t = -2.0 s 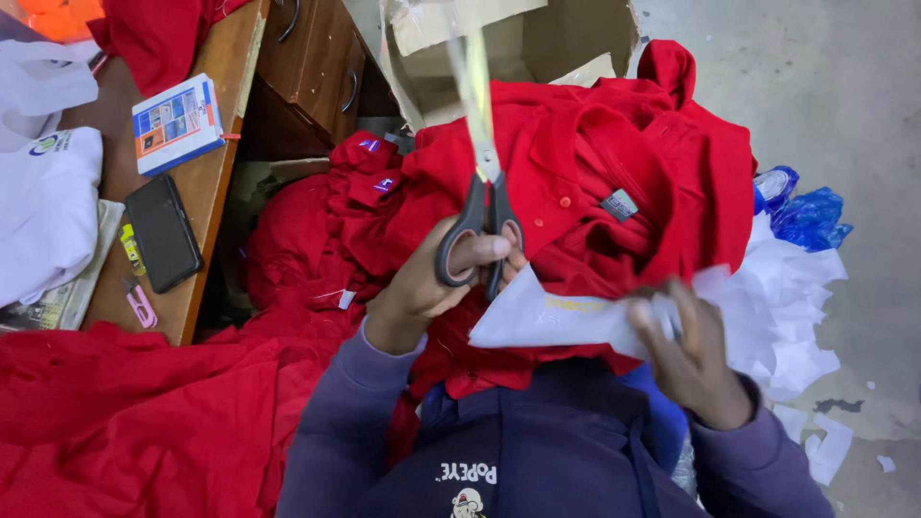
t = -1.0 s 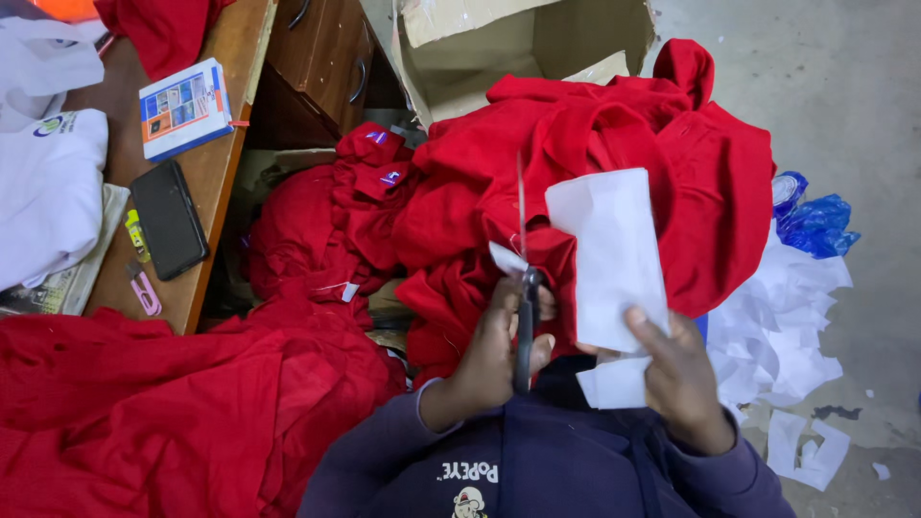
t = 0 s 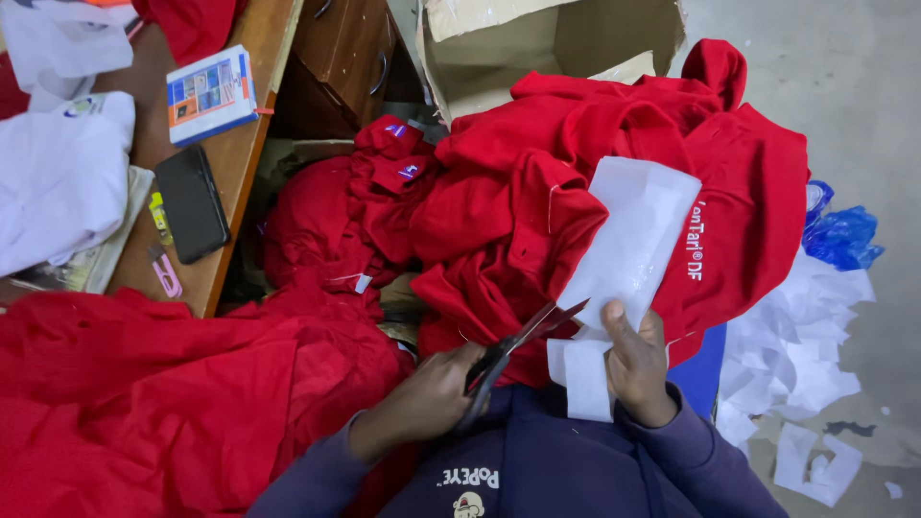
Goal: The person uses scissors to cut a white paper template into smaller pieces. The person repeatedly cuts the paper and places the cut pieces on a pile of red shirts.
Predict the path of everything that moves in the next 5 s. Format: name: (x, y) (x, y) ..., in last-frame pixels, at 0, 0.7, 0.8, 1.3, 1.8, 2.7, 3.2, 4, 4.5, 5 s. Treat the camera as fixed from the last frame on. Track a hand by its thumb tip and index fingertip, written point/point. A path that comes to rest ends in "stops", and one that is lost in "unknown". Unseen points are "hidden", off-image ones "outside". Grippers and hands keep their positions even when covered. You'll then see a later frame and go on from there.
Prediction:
large black-handled scissors: (509, 347) (543, 315) (540, 318) (499, 321) (476, 351) (507, 258) (483, 190) (319, 204) (312, 187) (417, 175)
red polo shirt: (540, 237) (546, 236) (545, 237) (544, 235) (541, 241) (544, 245) (439, 277) (350, 237) (350, 219) (348, 216)
white backing paper sheet: (626, 266) (611, 311) (609, 312) (583, 350) (560, 367) (568, 383) (650, 380) (625, 340) (766, 327) (837, 333)
left hand: (483, 399)/(487, 379) (524, 365)/(512, 350) (519, 369)/(514, 345) (465, 327)/(437, 313) (431, 394)/(433, 351) (499, 316)/(475, 282) (408, 218)/(404, 183) (303, 214)/(294, 211) (316, 199)/(302, 207) (432, 215)/(401, 201)
right hand: (617, 301)/(587, 282) (581, 341)/(571, 306) (579, 343)/(593, 372) (640, 372)/(616, 302) (596, 336)/(599, 353) (612, 358)/(625, 384) (707, 335)/(714, 327) (658, 301)/(655, 288) (903, 310)/(901, 320) (834, 345)/(834, 335)

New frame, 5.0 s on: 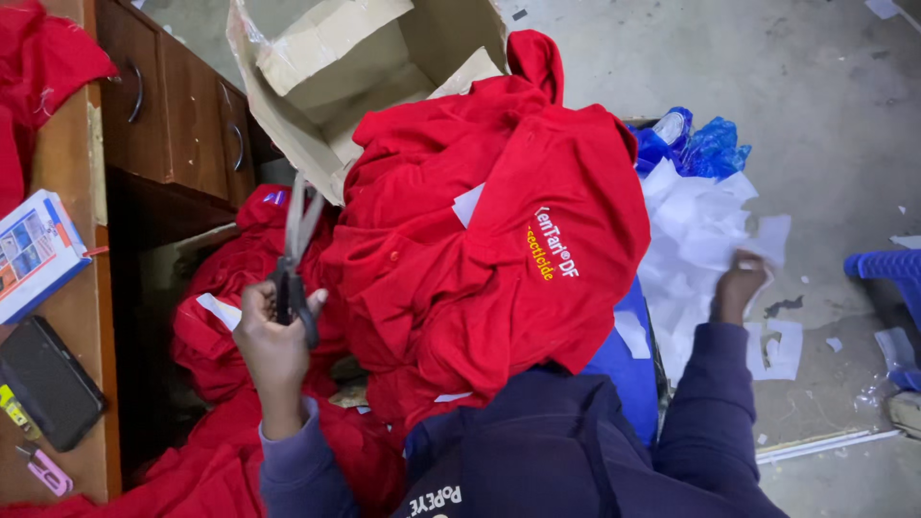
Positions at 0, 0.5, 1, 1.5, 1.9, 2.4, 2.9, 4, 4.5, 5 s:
large black-handled scissors: (289, 262) (514, 160) (648, 343) (439, 285) (414, 246) (417, 181) (402, 144) (472, 300) (461, 356) (452, 423)
white backing paper sheet: (741, 245) (708, 234) (708, 234) (708, 234) (708, 234) (708, 234) (708, 234) hidden hidden hidden
red polo shirt: (504, 259) (504, 259) (496, 277) (501, 277) (505, 277) (495, 295) (485, 303) (460, 308) (460, 303) (438, 314)
white backing paper sheet: (468, 206) (497, 243) (527, 282) (523, 309) (493, 323) (486, 268) (518, 268) (532, 275) (530, 256) (525, 266)
left hand: (322, 295)/(282, 294) (517, 233)/(484, 189) (593, 361)/(588, 347) (513, 346)/(481, 303) (485, 310)/(459, 281) (446, 251)/(422, 224) (456, 217)/(435, 202) (516, 359)/(498, 330) (481, 425)/(465, 414) (427, 494)/(424, 470)
right hand: (744, 254)/(741, 245) (586, 257)/(577, 276) (636, 256)/(566, 264) (566, 292)/(530, 262) (577, 308)/(561, 259) (540, 282)/(562, 220) (499, 380)/(510, 348) (552, 286)/(551, 303) (532, 268)/(522, 273) (536, 272)/(519, 268)

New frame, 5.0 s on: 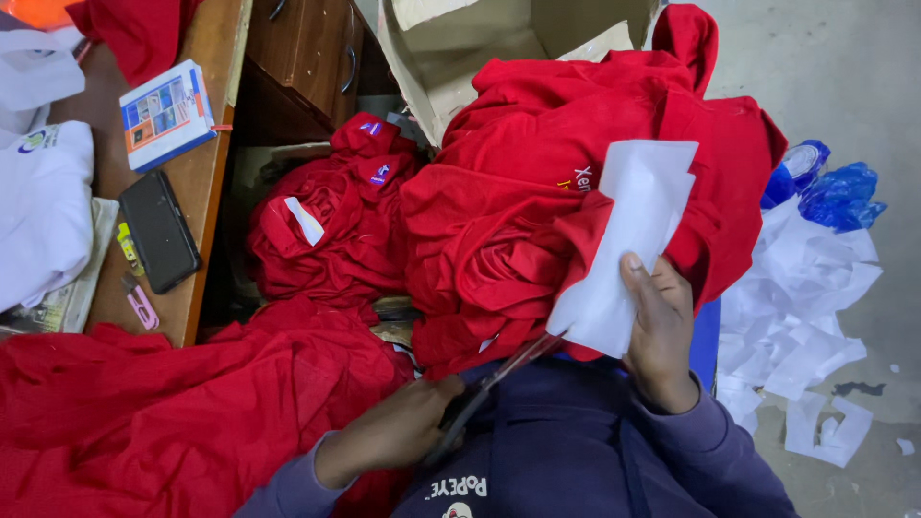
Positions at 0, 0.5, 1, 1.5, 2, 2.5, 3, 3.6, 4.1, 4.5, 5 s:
large black-handled scissors: (492, 380) (525, 349) (537, 336) (556, 317) (509, 332) (483, 344) (499, 353) (513, 362) (503, 362) (510, 360) (487, 367)
red polo shirt: (525, 266) (521, 262) (519, 258) (523, 258) (534, 268) (543, 271) (532, 267) (535, 271) (544, 267) (551, 264) (526, 267)
white backing paper sheet: (627, 245) (627, 254) (632, 267) (639, 286) (630, 319) (654, 338) (629, 331) (608, 345) (606, 366) (731, 349) (683, 262)
left hand: (453, 435)/(455, 413) (496, 409)/(492, 383) (521, 385)/(511, 358) (543, 381)/(525, 348) (432, 335)/(439, 341) (399, 335)/(406, 334) (429, 390)/(437, 377) (457, 407)/(459, 379) (413, 351)/(427, 351) (433, 375)/(442, 362) (445, 420)/(442, 402)
right hand: (631, 257)/(611, 249) (613, 286)/(602, 287) (596, 310)/(608, 343) (588, 322)/(580, 326) (651, 309)/(636, 313) (656, 363)/(668, 327) (610, 344)/(636, 386) (586, 365)/(576, 357) (620, 370)/(595, 339) (737, 337)/(769, 333) (692, 245)/(678, 221)

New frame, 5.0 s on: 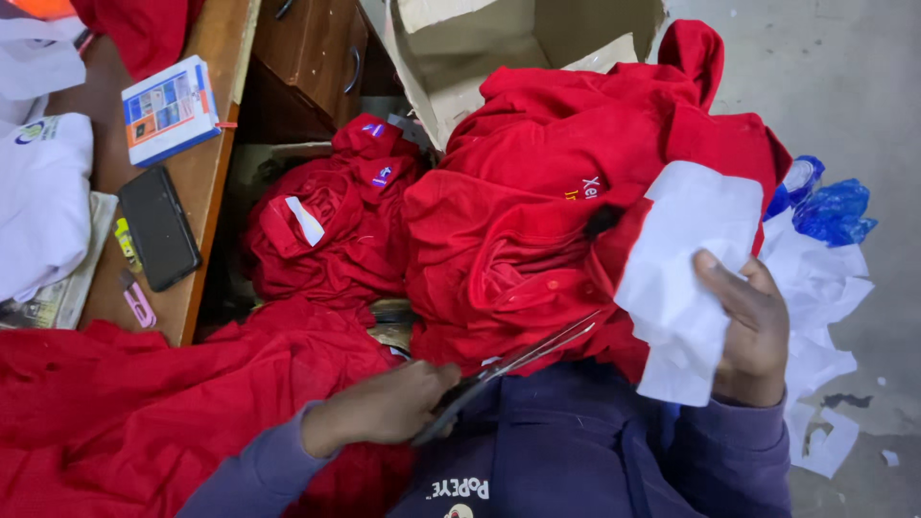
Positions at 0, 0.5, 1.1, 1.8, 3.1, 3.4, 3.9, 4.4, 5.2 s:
large black-handled scissors: (489, 373) (539, 368) (569, 349) (579, 335) (529, 319) (531, 317) (526, 343) (527, 339) (648, 243)
red polo shirt: (532, 273) (550, 267) (559, 271) (567, 269) (573, 263) (574, 263) (580, 267) (576, 267) (582, 272)
white backing paper sheet: (688, 273) (722, 294) (734, 324) (673, 337) (613, 363) (614, 363) (598, 363) (602, 360) (881, 310)
left hand: (447, 424)/(444, 407) (503, 422)/(498, 392) (508, 393)/(514, 359) (530, 383)/(525, 358) (467, 342)/(472, 326) (455, 333)/(464, 316) (452, 383)/(462, 357) (455, 371)/(459, 355) (573, 264)/(589, 224)
right hand: (698, 257)/(684, 233) (689, 302)/(708, 268) (658, 375)/(653, 350) (603, 368)/(600, 355) (614, 353)/(622, 367) (599, 353)/(603, 365) (584, 371)/(576, 365) (582, 371)/(564, 352) (882, 298)/(882, 280)

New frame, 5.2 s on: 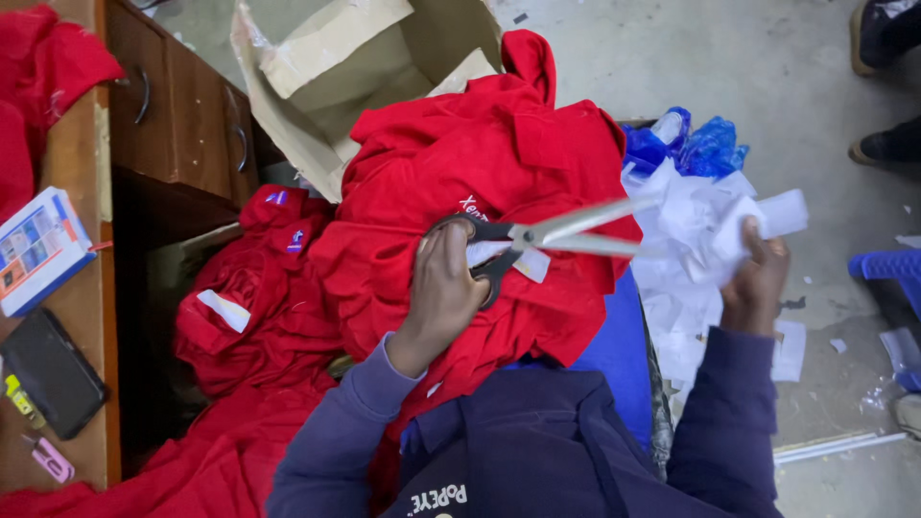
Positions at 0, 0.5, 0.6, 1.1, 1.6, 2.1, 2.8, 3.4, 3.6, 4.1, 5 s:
large black-handled scissors: (528, 237) (59, 269) outside (282, 261) (308, 281) (244, 267) (307, 305) (316, 319) (322, 293) (300, 264) (314, 218)
red polo shirt: (460, 288) (264, 281) (226, 288) (249, 314) (250, 303) (245, 291) (231, 306) stops
red polo shirt: (460, 165) (460, 165) (460, 165) (496, 242) (512, 249) (522, 252) (449, 284) (424, 319) (416, 321) (418, 297) (435, 301)
white backing paper sheet: hidden hidden hidden hidden hidden hidden (460, 267) (437, 362) (443, 371) (436, 344) (456, 258)
left hand: (472, 276)/(470, 236) (128, 279)/(59, 302) (17, 271)/outside (279, 295)/(229, 269) (307, 294)/(283, 297) (253, 284)/(223, 284) (346, 345)/(343, 333) (406, 376)/(383, 319) (418, 364)/(407, 313) (379, 301)/(364, 275) (352, 238)/(332, 240)
right hand: (743, 220)/(742, 204) (673, 184)/(678, 165) (648, 184)/(642, 165) (532, 194)/(557, 143) (560, 188)/(577, 143) (570, 205)/(593, 164) (464, 374)/(466, 317) (389, 320)/(380, 335) (423, 311)/(402, 330) (444, 319)/(427, 323) (465, 231)/(460, 208)

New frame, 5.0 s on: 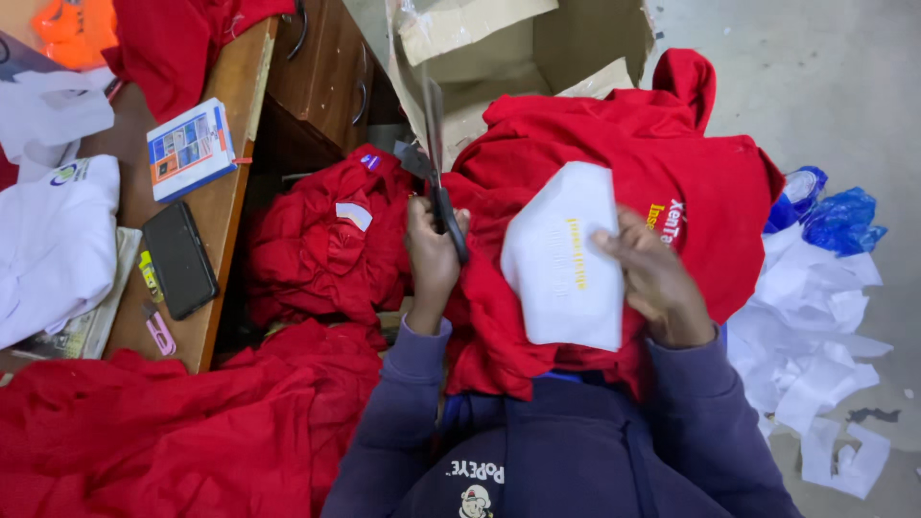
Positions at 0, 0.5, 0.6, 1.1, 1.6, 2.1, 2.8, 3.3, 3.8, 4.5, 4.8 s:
large black-handled scissors: (436, 184) (427, 210) (502, 222) (519, 232) (526, 326) (493, 188) (480, 406) (510, 365) (533, 359) (543, 338) (545, 330)
red polo shirt: (518, 295) (512, 302) (507, 293) (493, 287) (501, 280) (503, 282) (491, 259) (487, 257) (499, 263) (484, 270) (493, 267)
white backing paper sheet: (568, 259) (570, 263) (570, 263) (581, 293) (613, 280) (556, 244) (579, 220) (608, 230) (615, 251) (610, 269) (621, 278)
left hand: (465, 212)/(445, 210) (487, 248)/(457, 235) (515, 276)/(490, 250) (556, 313)/(561, 298) (536, 384)/(523, 363) (504, 224)/(481, 202) (445, 456)/(444, 438) (504, 417)/(485, 393) (529, 409)/(508, 381) (545, 387)/(518, 356) (547, 381)/(518, 326)
right hand: (589, 236)/(585, 211) (586, 265)/(595, 252) (593, 269)/(615, 248) (538, 351)/(544, 282) (612, 299)/(601, 302) (570, 249)/(552, 268) (588, 224)/(571, 211) (599, 257)/(613, 224) (614, 286)/(608, 288) (592, 319)/(586, 321) (604, 318)/(601, 329)

